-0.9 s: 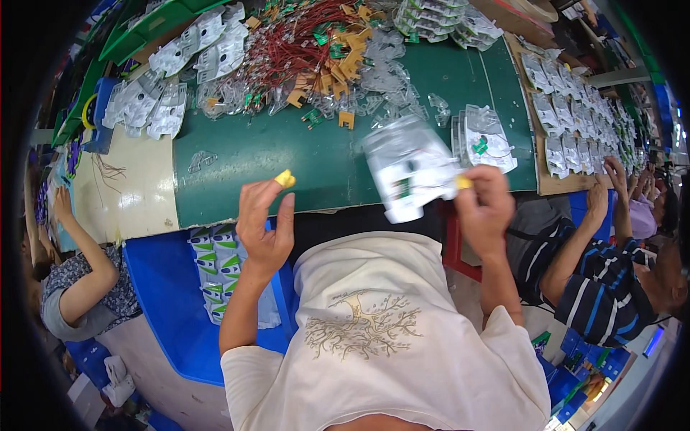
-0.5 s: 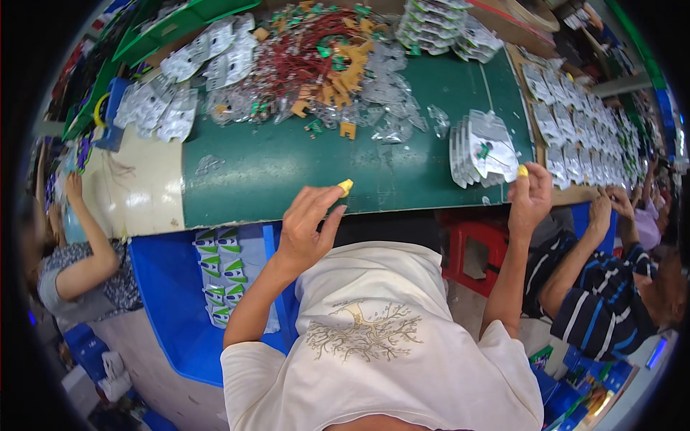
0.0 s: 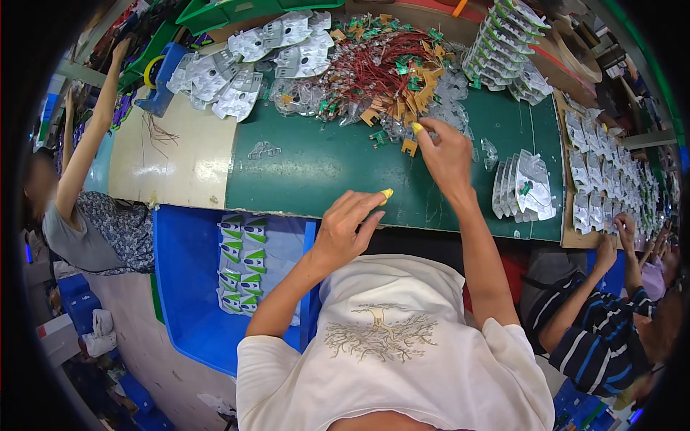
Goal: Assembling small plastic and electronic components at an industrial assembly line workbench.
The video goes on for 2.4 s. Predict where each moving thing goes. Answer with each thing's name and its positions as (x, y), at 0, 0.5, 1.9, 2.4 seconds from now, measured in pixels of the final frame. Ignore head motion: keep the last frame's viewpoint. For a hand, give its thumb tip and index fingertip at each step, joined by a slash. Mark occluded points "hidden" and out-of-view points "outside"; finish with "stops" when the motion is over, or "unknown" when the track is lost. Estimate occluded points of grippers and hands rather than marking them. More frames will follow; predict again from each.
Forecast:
small clear plastic piece: hidden (433, 124) (400, 189) (395, 202)
left hand: (377, 215)/(382, 197) (376, 210)/(378, 187) (388, 196)/(388, 180) (396, 210)/(393, 195)
right hand: (423, 132)/(423, 122) (438, 135)/(433, 121) (409, 200)/(403, 182) (407, 209)/(400, 201)

